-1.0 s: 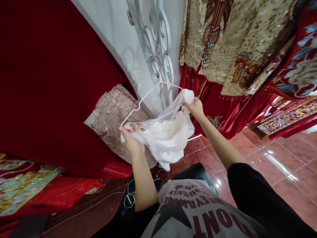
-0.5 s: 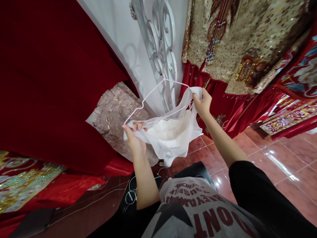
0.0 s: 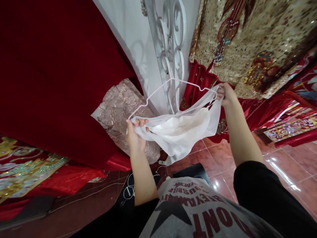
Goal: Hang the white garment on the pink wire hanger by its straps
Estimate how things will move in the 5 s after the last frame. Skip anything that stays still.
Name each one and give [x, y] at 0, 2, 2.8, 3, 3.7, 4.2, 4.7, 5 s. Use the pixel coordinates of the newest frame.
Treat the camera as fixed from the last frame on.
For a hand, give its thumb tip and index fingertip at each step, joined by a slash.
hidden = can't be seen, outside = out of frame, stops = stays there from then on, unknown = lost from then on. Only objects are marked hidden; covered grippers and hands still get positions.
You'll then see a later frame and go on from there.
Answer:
white sheer garment: [178, 131] [167, 138] [176, 136] [184, 137] [188, 133] [187, 127] stops
left hand: [124, 115]/[136, 128] [123, 114]/[124, 113] [156, 103]/[153, 109] [154, 104]/[150, 108] [155, 104]/[149, 108] [154, 105]/[149, 108] [152, 105]/[148, 109] [158, 104]/[153, 109]
right hand: [213, 84]/[221, 88] [175, 113]/[175, 115] [191, 114]/[190, 115] [211, 104]/[211, 104] [199, 82]/[202, 81] [214, 68]/[220, 72] [202, 80]/[211, 76] [194, 77]/[201, 77]

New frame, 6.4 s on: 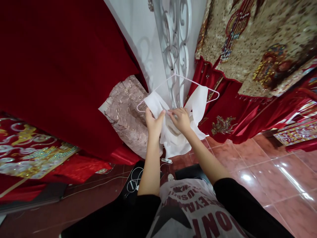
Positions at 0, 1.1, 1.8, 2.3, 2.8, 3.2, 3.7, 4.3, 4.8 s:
white sheer garment: [176, 136] [174, 135] [180, 130] [186, 130] [179, 137] [173, 140] [170, 140] [176, 140] [173, 140]
pink wire hanger: [176, 89] [172, 89] [172, 89] [176, 89] [180, 88] [179, 88] [180, 89] [186, 87] [182, 88]
left hand: [163, 109]/[155, 105] [145, 106]/[149, 113] [145, 105]/[149, 115] [151, 106]/[155, 114] [155, 106]/[157, 113] [150, 119]/[148, 119] [152, 97]/[152, 94] [153, 103]/[151, 103] [153, 103]/[152, 101]
right hand: [169, 112]/[167, 113] [164, 113]/[164, 115] [206, 89]/[206, 94] [217, 86]/[220, 91] [196, 112]/[194, 107] [176, 109]/[177, 112] [176, 111]/[180, 116] [182, 110]/[184, 113] [179, 111]/[179, 112]

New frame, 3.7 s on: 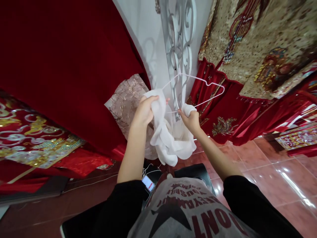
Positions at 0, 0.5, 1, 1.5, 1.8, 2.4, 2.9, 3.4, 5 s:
white sheer garment: [171, 138] [177, 137] [174, 138] [181, 133] [188, 130] [190, 126] [188, 125] [184, 127] [175, 136]
left hand: [155, 95]/[156, 92] [156, 101]/[153, 101] [155, 101]/[155, 99] [157, 94]/[157, 98] [157, 93]/[158, 95] [160, 97]/[160, 98] [162, 96]/[162, 99] [160, 97]/[155, 92] [149, 101]/[148, 102]
right hand: [178, 110]/[181, 115] [184, 109]/[185, 112] [181, 110]/[180, 111] [213, 97]/[210, 92] [219, 78]/[216, 78] [223, 77]/[215, 78] [206, 79]/[212, 83] [203, 93]/[208, 85] [182, 108]/[184, 110]

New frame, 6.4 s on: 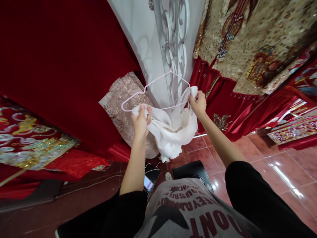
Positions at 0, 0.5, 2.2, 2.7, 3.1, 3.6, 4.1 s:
white sheer garment: [172, 132] [177, 129] [171, 129] [171, 129] [170, 131] [174, 128] [183, 122]
pink wire hanger: [167, 87] [169, 86] [183, 84] [184, 84] [179, 84] [178, 83] [176, 82]
left hand: [145, 99]/[147, 109] [144, 100]/[146, 109] [159, 92]/[160, 91] unknown

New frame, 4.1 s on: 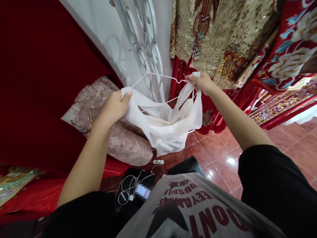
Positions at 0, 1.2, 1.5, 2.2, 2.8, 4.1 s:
white sheer garment: [169, 124] [171, 124] [169, 124] [152, 130] [160, 131] [166, 135]
left hand: [131, 95]/[130, 102] [139, 96]/[136, 103] [139, 97]/[139, 103] [97, 114]/[96, 105] [125, 114]/[130, 114] [136, 115]/[139, 116]
right hand: [186, 76]/[188, 77] [187, 75]/[185, 79] [179, 76]/[186, 80] [153, 110]/[154, 111] [166, 101]/[168, 96] [165, 104]/[166, 111]

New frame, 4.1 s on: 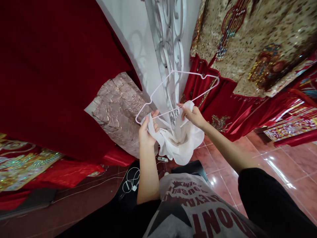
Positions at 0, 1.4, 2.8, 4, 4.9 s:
white sheer garment: [177, 139] [168, 134] [171, 135] [184, 125] [171, 129]
left hand: [150, 114]/[153, 115] [137, 97]/[143, 95] [150, 95]/[150, 101] [153, 96]/[150, 102] [150, 109]/[134, 97]
right hand: [181, 106]/[180, 113] [188, 102]/[187, 105] [184, 108]/[184, 110] unknown

